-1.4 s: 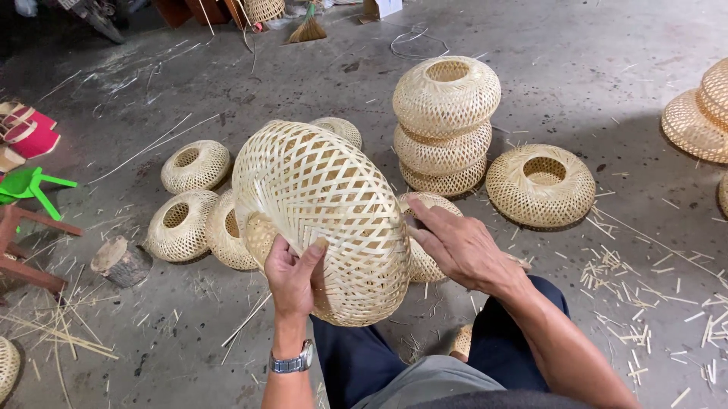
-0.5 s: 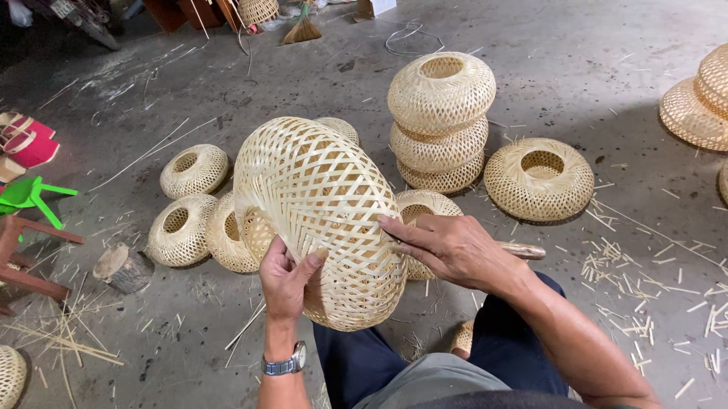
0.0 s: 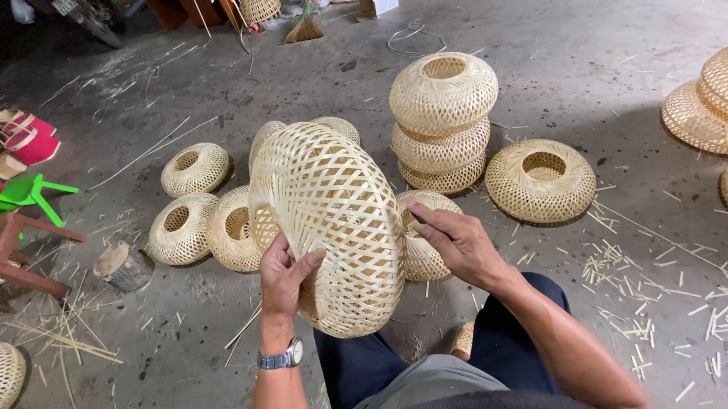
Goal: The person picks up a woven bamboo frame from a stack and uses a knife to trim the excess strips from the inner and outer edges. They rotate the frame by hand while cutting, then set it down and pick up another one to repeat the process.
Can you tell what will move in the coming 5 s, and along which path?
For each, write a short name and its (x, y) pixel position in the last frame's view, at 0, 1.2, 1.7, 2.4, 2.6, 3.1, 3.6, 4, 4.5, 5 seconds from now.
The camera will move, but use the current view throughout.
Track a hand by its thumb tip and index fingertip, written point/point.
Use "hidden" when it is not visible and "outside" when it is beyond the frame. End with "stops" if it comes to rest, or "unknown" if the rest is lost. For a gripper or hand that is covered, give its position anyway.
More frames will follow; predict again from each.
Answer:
round woven bamboo frame: (330, 227) (335, 225) (336, 231) (274, 212) (264, 212) (254, 222) (258, 216) (231, 219) (270, 221) (268, 226)
long-handled knife: (457, 243) (469, 244) (508, 240) (431, 286) (431, 284) (449, 275) (435, 283) (439, 286) (449, 264) (458, 243)
left hand: (316, 254)/(308, 221) (315, 247)/(310, 218) (308, 246)/(308, 219) (329, 256)/(305, 237) (333, 263)/(304, 242) (333, 262)/(307, 245) (332, 265)/(302, 248) (343, 269)/(317, 254) (355, 256)/(329, 248) (361, 246)/(338, 251)
right hand: (422, 230)/(411, 205) (414, 238)/(397, 210) (484, 185)/(479, 202) (394, 250)/(398, 205) (394, 248)/(397, 198) (414, 218)/(411, 188) (398, 248)/(398, 203) (393, 242)/(389, 204) (405, 232)/(402, 201) (411, 225)/(401, 193)

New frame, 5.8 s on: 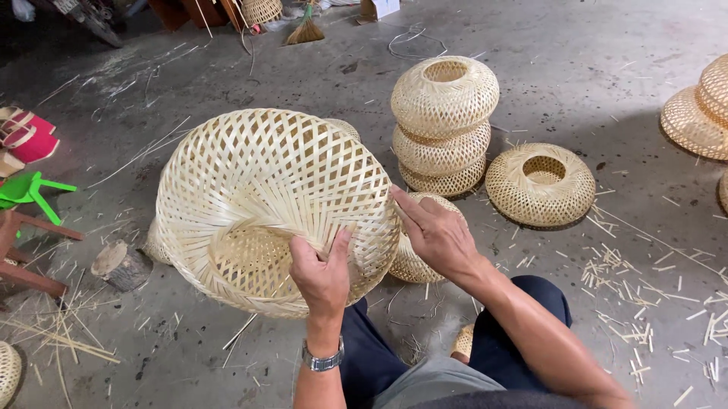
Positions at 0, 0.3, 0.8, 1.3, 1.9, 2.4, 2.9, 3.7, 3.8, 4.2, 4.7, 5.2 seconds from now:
round woven bamboo frame: (279, 212) (273, 210) (300, 208) (300, 205) (267, 231) (293, 220) (258, 220) (269, 232) (268, 227) (271, 218) (264, 234) (291, 226)
long-handled knife: hidden hidden hidden hidden (495, 238) (453, 266) (419, 276) (418, 273) (418, 273) (418, 271) (418, 275) (418, 279)
left hand: (347, 231)/(323, 234) (350, 229)/(327, 237) (358, 237)/(339, 235) (369, 232)/(345, 228) (299, 250)/(273, 239) (290, 250)/(272, 229) (310, 261)/(278, 248) (297, 255)/(274, 235) (284, 254)/(261, 237) (298, 258)/(270, 239) (303, 258)/(273, 244) (293, 260)/(274, 240)
right hand: (401, 216)/(393, 185) (404, 210)/(394, 178) (418, 218)/(413, 185) (421, 195)/(424, 165) (485, 181)/(495, 152) (416, 241)/(416, 210) (368, 240)/(368, 186) (425, 177)/(416, 142) (414, 192)/(416, 150) (373, 247)/(373, 191) (384, 228)/(378, 191) (374, 250)/(375, 200)

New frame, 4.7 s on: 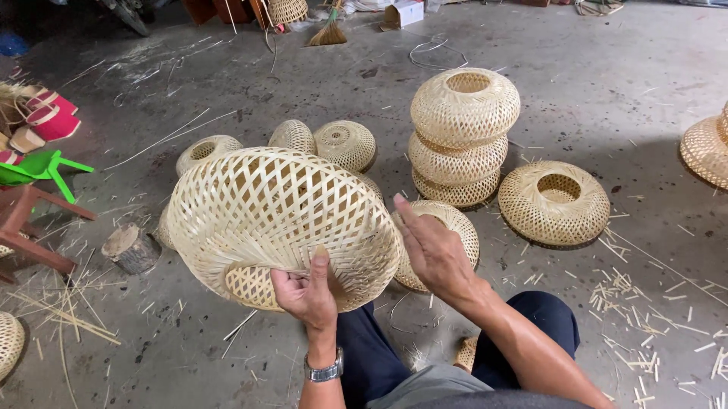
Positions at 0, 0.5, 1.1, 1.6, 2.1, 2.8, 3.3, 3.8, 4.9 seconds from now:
round woven bamboo frame: (284, 227) (310, 222) (300, 224) (297, 216) (303, 218) (327, 219) (334, 225) (322, 240) (309, 209)
long-handled knife: (435, 281) (434, 285) (438, 316) (438, 315) (440, 311) (464, 292) (493, 256) (524, 218) (447, 263)
left hand: (321, 255)/(292, 239) (310, 256)/(292, 234) (302, 263)/(286, 241) (290, 266)/(278, 238) (301, 267)/(284, 238) (307, 243)/(299, 222) (298, 239)/(298, 215) (306, 224)/(304, 209) (285, 245)/(278, 219)
right hand: (403, 232)/(400, 195) (392, 253)/(396, 203) (395, 272)/(396, 227) (391, 274)/(395, 220) (399, 259)/(394, 226) (415, 252)/(412, 210) (407, 256)/(390, 225) (441, 201)/(412, 178) (401, 258)/(405, 197)

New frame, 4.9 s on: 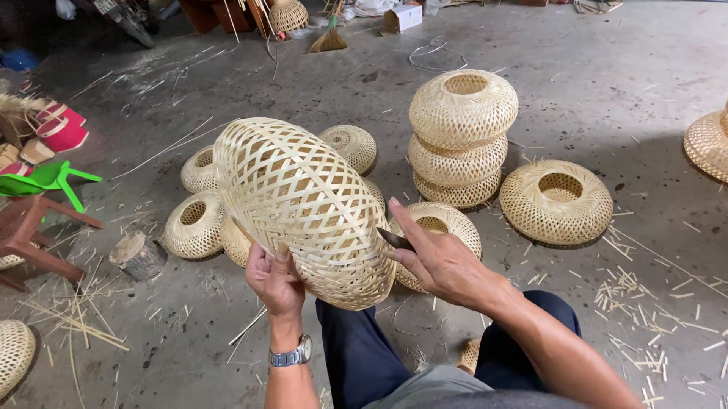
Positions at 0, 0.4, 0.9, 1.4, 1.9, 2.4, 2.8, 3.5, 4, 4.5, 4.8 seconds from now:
round woven bamboo frame: (305, 211) (310, 214) (337, 240) (327, 218) (309, 211) (308, 217) (296, 216) (260, 234) (306, 210) (314, 213) (319, 216)
long-handled knife: (441, 260) (454, 256) (470, 247) (450, 292) (432, 291) (437, 301) (435, 283) (461, 274) (448, 283) (428, 271) (431, 267)
left hand: (282, 247)/(274, 222) (284, 249)/(278, 221) (282, 233)/(297, 214) (282, 228)/(291, 207) (286, 238)/(281, 215) (290, 243)/(282, 220) (291, 250)/(277, 226) (277, 252)/(265, 244) (266, 239)/(269, 214) (274, 244)/(278, 216) (270, 243)/(278, 215)
right hand: (396, 257)/(398, 196) (389, 257)/(377, 205) (418, 235)/(403, 205) (409, 272)/(405, 227) (392, 267)/(394, 210) (388, 257)/(380, 222) (392, 257)/(398, 202) (440, 219)/(443, 194) (406, 257)/(403, 212) (379, 258)/(366, 218) (413, 219)/(408, 191)

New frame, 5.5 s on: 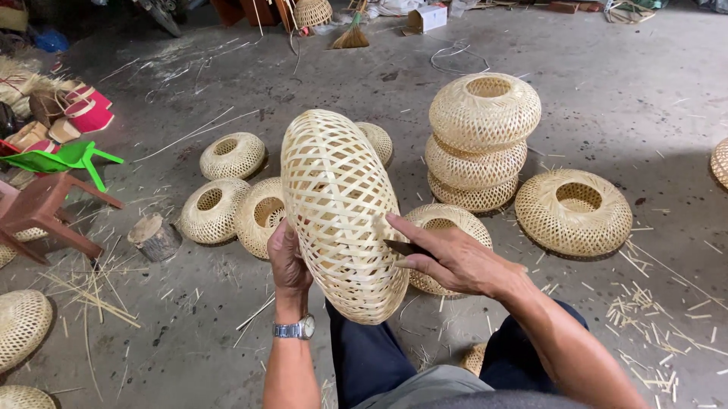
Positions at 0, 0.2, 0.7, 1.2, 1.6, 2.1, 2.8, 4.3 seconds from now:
round woven bamboo frame: (345, 216) (351, 219) (356, 224) (348, 220) (355, 227) (359, 231) (336, 246) (326, 241)
long-handled knife: (453, 259) (456, 255) (461, 260) (462, 272) (454, 249) (465, 264) (468, 283) hidden
left hand: (287, 226)/(302, 204) (296, 223)/(311, 202) (297, 221)/(318, 205) (302, 231)/(315, 210) (317, 233)/(324, 219) (293, 226)/(333, 215) (346, 225)/(341, 205) (355, 248)/(335, 214)
right hand: (406, 262)/(389, 211) (405, 265)/(385, 214) (405, 273)/(380, 233) (417, 242)/(420, 197) (402, 253)/(390, 221) (409, 249)/(411, 230) (425, 252)/(436, 205) (422, 244)/(415, 212)

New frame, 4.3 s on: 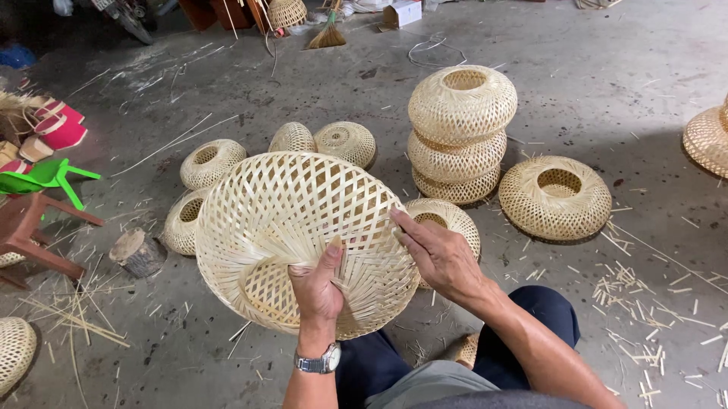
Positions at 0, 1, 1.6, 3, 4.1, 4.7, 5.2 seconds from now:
round woven bamboo frame: (307, 244) (298, 241) (324, 238) (315, 234) (324, 224) (318, 221) (318, 221)
long-handled knife: hidden (460, 264) (474, 255) (442, 279) (462, 270) (451, 247) (448, 249)
left hand: (336, 249)/(315, 216) (311, 259)/(289, 225) (331, 241)/(320, 211) (308, 259)/(303, 225) (315, 220)/(301, 204) stops
right hand: (404, 240)/(394, 209) (394, 256)/(378, 219) (411, 242)/(399, 211) (382, 244)/(398, 216) (409, 248)/(407, 226) (399, 249)/(398, 221) (398, 253)/(393, 227)

